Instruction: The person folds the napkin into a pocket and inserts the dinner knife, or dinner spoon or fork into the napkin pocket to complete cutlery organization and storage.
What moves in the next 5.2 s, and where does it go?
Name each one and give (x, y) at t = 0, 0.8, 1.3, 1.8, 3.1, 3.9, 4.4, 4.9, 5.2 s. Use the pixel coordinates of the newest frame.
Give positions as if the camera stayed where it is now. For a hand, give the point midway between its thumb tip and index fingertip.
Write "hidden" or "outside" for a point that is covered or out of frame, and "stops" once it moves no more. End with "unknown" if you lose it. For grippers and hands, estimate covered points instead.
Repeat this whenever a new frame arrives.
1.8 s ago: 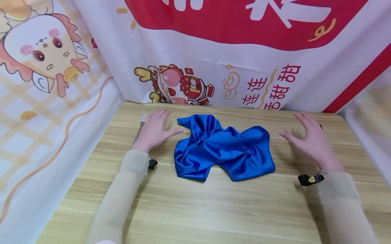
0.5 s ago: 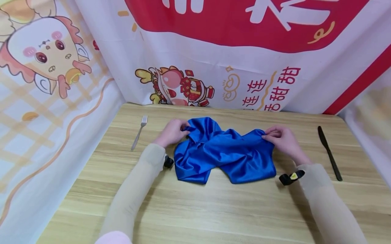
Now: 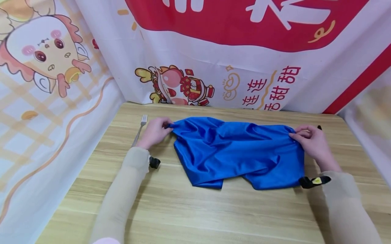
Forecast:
blue satin napkin: (237, 150) (236, 156) (237, 155) (235, 161) (232, 154) (231, 153) (230, 152) (231, 150) (231, 154)
left hand: (171, 127) (175, 126) (180, 134) (178, 138) (193, 136) unknown
right hand: (288, 132) (269, 128) (274, 117) (282, 137) (278, 131) (286, 173) (285, 165) (291, 161) (293, 194)

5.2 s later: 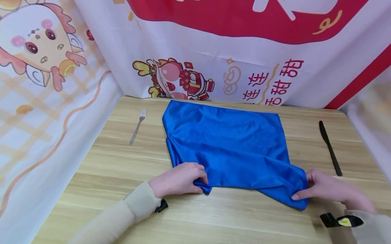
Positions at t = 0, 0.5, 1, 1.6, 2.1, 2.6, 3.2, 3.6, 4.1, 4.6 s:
blue satin napkin: (231, 150) (238, 138) (227, 166) (235, 169) (235, 169) (235, 169) (237, 169) (237, 170) (237, 169) (233, 169)
left hand: (203, 188) (179, 133) (184, 157) (188, 165) (190, 169) (166, 151) (170, 161) (175, 170) (175, 173) (160, 178)

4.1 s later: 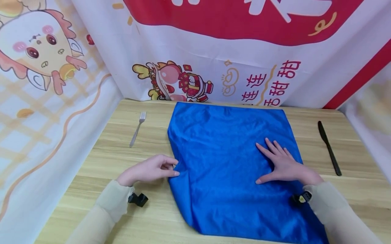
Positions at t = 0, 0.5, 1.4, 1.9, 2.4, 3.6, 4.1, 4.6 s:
left hand: (175, 173) (159, 179) (151, 186) (178, 166) (177, 163) (174, 108) (179, 115) (178, 111)

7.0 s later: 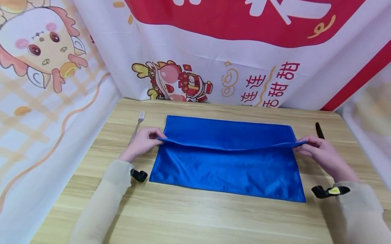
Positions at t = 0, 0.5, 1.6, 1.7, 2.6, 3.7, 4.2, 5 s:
blue satin napkin: (229, 155) (228, 158) (227, 161) (226, 161) (227, 161) (220, 158) stops
left hand: (161, 139) (152, 150) (148, 174) (150, 179) (163, 119) (158, 122) (166, 118) (211, 126)
right hand: (293, 145) (302, 157) (302, 179) (298, 182) (289, 132) (280, 133) (281, 130) (291, 149)

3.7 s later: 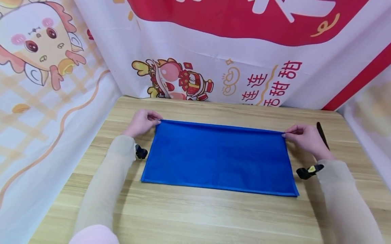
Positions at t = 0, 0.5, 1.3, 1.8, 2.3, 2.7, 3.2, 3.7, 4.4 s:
left hand: (158, 120) (166, 116) (212, 125) (232, 128) (257, 113) (263, 124) (261, 130) (265, 135) (280, 137)
right hand: (281, 133) (282, 130) (292, 149) (291, 157) (291, 163) (290, 170) (288, 177) stops

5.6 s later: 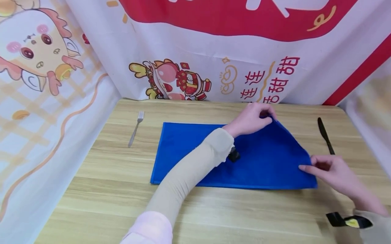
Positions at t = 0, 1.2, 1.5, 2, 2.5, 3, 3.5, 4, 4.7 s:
blue satin napkin: (237, 156) (239, 154) (232, 152) (219, 149) (214, 147) (213, 151) (211, 149) (211, 153) (210, 154)
left hand: (270, 119) (242, 98) (231, 93) (210, 87) (189, 111) (187, 122) (183, 118) (180, 123) (180, 124)
right hand: (304, 169) (283, 165) (270, 153) (237, 137) (188, 162) (186, 168) (182, 162) (177, 171) (174, 181)

